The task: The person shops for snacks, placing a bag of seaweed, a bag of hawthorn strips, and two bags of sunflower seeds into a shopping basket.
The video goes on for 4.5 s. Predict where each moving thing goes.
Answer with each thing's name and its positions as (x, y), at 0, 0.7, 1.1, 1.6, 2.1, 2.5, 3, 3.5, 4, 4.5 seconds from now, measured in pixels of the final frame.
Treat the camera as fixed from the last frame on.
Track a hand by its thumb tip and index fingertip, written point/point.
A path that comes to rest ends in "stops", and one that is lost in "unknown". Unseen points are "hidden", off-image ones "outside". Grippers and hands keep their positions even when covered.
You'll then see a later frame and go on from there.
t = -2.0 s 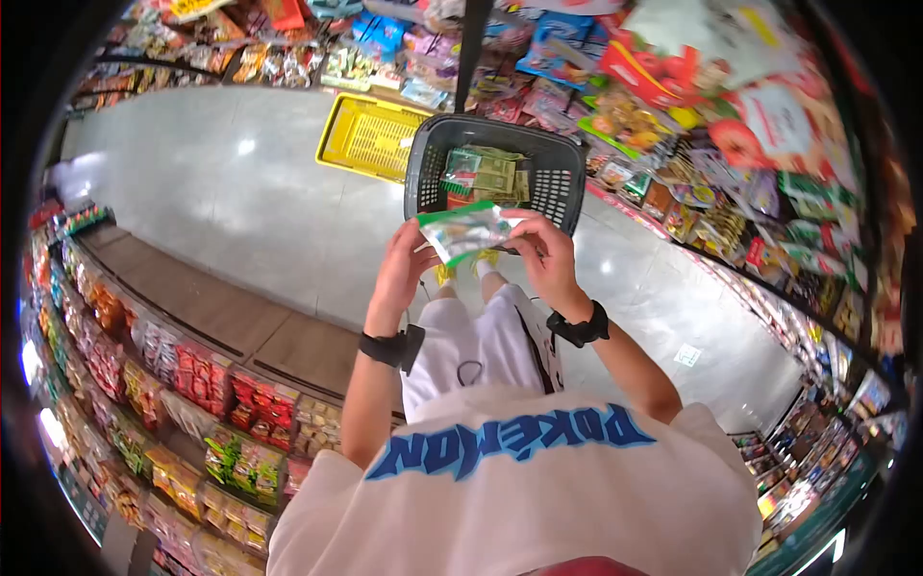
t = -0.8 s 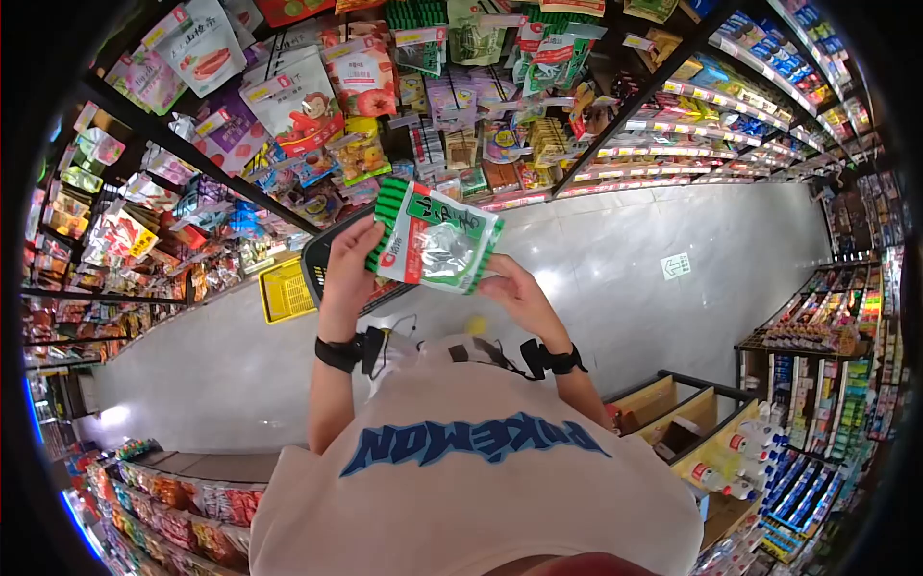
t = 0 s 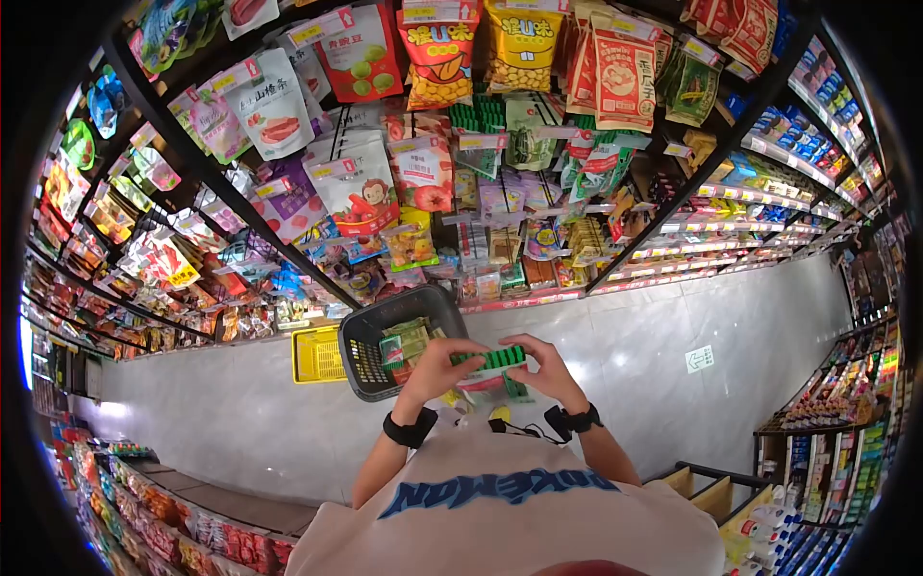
green-striped seaweed bag: (490, 374) (483, 212) (484, 166) (480, 157) stops
left hand: (482, 361)/(488, 352) (469, 190)/(476, 184) (467, 153)/(471, 151) (457, 157)/(462, 154) (462, 135)/(464, 151) (457, 177)/(450, 170) (345, 335)/(343, 329) (378, 349)/(378, 353) (396, 369)/(394, 365) (389, 361)/(390, 359)
right hand: (509, 368)/(504, 343) (501, 187)/(500, 193) (499, 148)/(495, 150) (494, 136)/(491, 136) (489, 124)/(489, 125) (495, 139)/(500, 131) (453, 268)/(453, 262) (418, 346)/(420, 348) (400, 363)/(396, 362) (387, 350)/(386, 352)

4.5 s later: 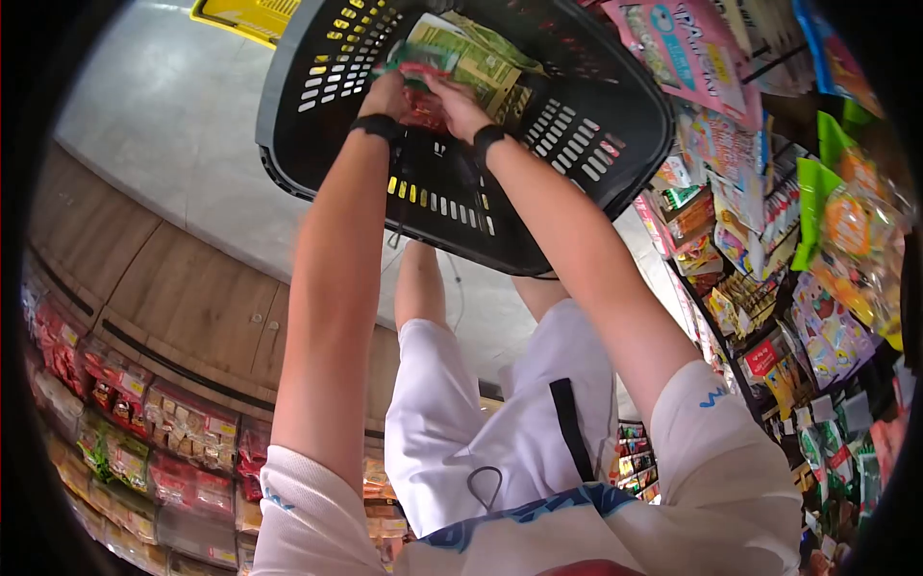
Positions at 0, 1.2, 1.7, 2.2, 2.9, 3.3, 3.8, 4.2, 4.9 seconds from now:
green-striped seaweed bag: (420, 66) (534, 550) (602, 549) (608, 559) outside outside outside outside (839, 474)
left hand: (405, 83)/(411, 77) outside outside outside outside outside outside outside (806, 575)/(814, 564)
right hand: (427, 77)/(420, 75) (597, 572)/(596, 558) (611, 565)/(608, 558) (606, 566)/(604, 561) outside outside outside outside (830, 530)/(835, 502)

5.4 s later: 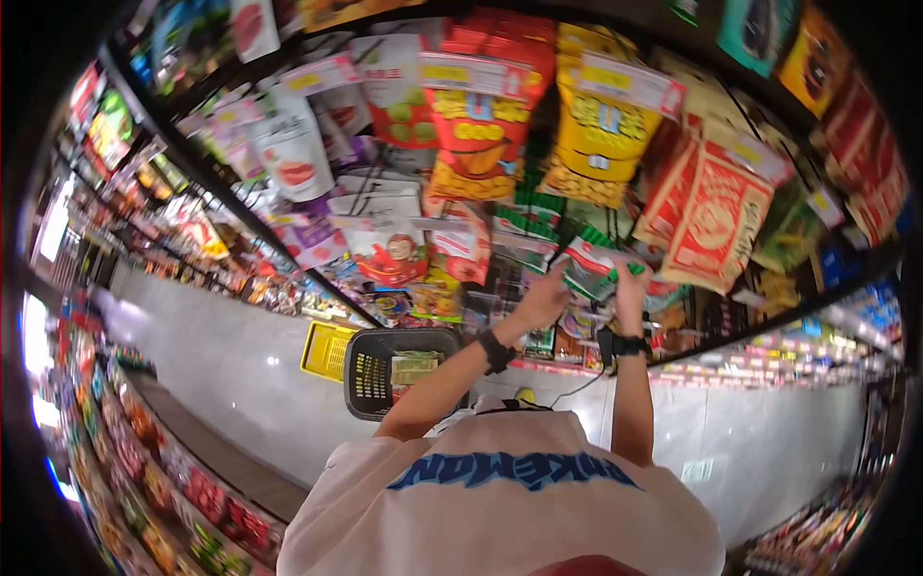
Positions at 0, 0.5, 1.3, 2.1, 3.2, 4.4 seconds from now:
green-striped seaweed bag: (597, 266) (590, 265) (598, 259) (596, 224) (600, 283) (528, 277)
left hand: (568, 294)/(566, 258) (532, 312)/(531, 288) (436, 385)/(442, 365) (414, 395)/(419, 381) (400, 404)/(407, 394) (521, 255)/(520, 256)
right hand: (616, 258)/(620, 253) (620, 255)/(634, 249) (627, 253)/(643, 254) (612, 223)/(622, 210) (616, 299)/(614, 295) (538, 256)/(544, 258)

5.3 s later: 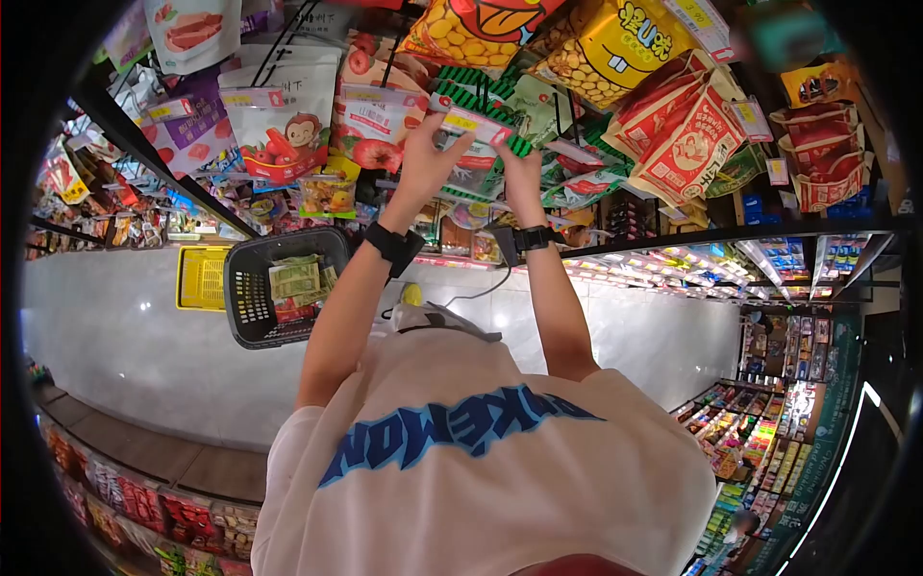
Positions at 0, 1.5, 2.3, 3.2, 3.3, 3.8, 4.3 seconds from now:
green-striped seaweed bag: (476, 156) (469, 140) (463, 136) stops
left hand: (473, 138)/(464, 124) (348, 211)/(354, 191) (321, 248)/(328, 231) (257, 308)/(265, 295) (256, 316)/(263, 303) (263, 366)/(268, 363) (269, 340)/(266, 331)
right hand: (497, 140)/(497, 140) (486, 117)/(492, 120) (489, 105)/(490, 97) (463, 187)/(477, 176) (441, 216)/(439, 210) (440, 333)/(441, 335) (338, 307)/(342, 310)

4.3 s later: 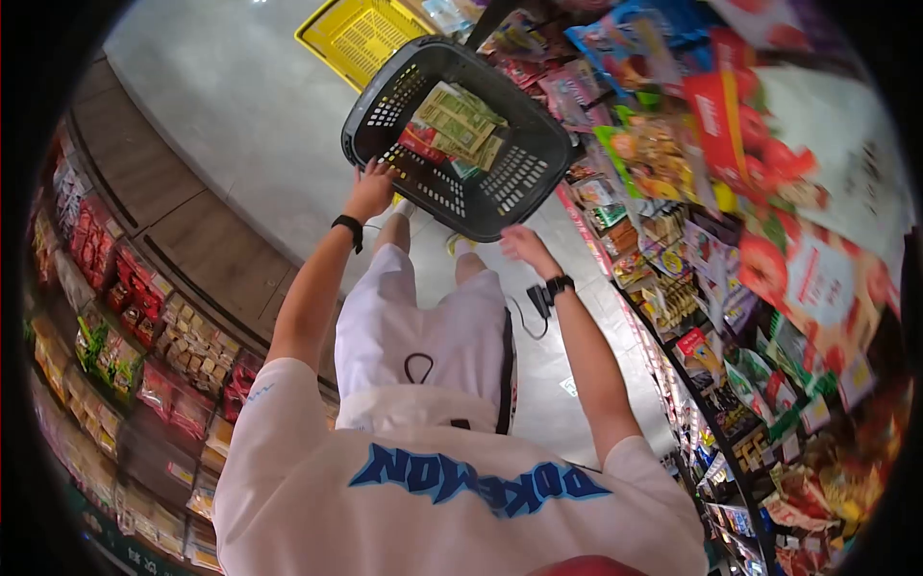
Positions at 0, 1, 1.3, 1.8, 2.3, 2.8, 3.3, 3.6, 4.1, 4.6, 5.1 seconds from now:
white and red hawthorn strip bag: (423, 143) (422, 133) (437, 140) (465, 177) (487, 303) (579, 283) (712, 296) (752, 158) (786, 194) (807, 174) (814, 163)
left hand: (391, 190)/(394, 174) (389, 185)/(398, 170) (387, 185)/(398, 169) (402, 213)/(415, 186) (438, 280)/(465, 208) (604, 293)/(615, 229) (795, 338)/(800, 270) (852, 168)/(837, 128) (883, 183)/(858, 136) unknown
right hand: (504, 233)/(501, 235) (417, 131)/(427, 138) (428, 139)/(435, 136) (460, 208)/(482, 181) (480, 433)/(583, 398) (549, 455)/(583, 432) (757, 397)/(778, 350) (825, 239)/(817, 209) (887, 334)/(891, 292) unknown

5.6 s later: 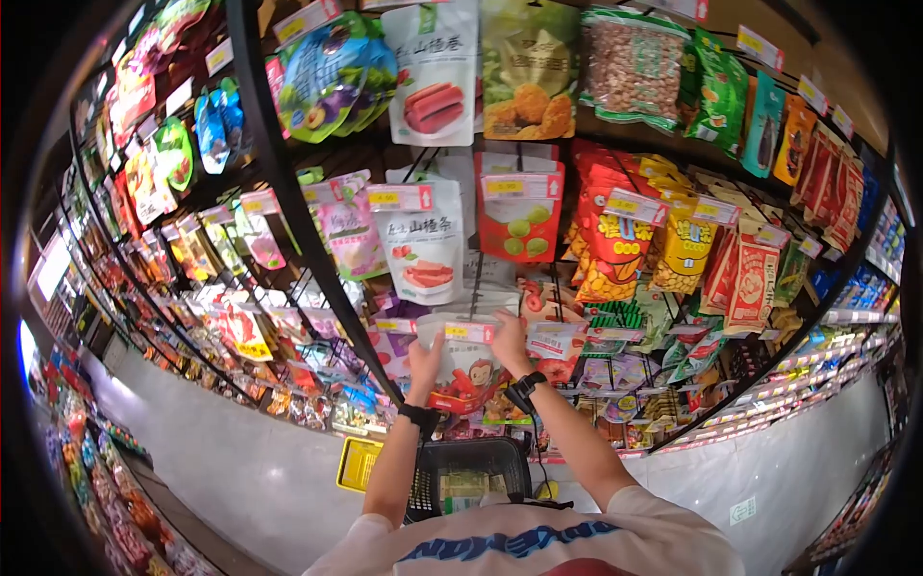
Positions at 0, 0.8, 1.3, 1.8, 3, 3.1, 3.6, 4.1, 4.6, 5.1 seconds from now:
green and tan sunflower seed bag: (464, 487) (464, 487) (464, 487) (464, 487) (464, 487) (464, 487) (460, 485) (445, 487) (452, 516) (516, 545)
left hand: (440, 334)/(439, 334) (446, 338)/(445, 333) (445, 335)/(446, 335) (451, 328)/(441, 331) (404, 545)/(404, 546) (411, 550)/(405, 549) (437, 514)/(422, 509) (428, 512)/(420, 510) (437, 508)/(447, 500) (496, 544)/(485, 530)
right hand: (492, 327)/(496, 314) (481, 323)/(487, 310) (481, 327)/(481, 317) (494, 320)/(488, 310) (502, 459)/(498, 458) (495, 476)/(496, 475) (477, 478)/(478, 478) (460, 480)/(457, 484) (477, 506)/(470, 507) (586, 551)/(577, 550)

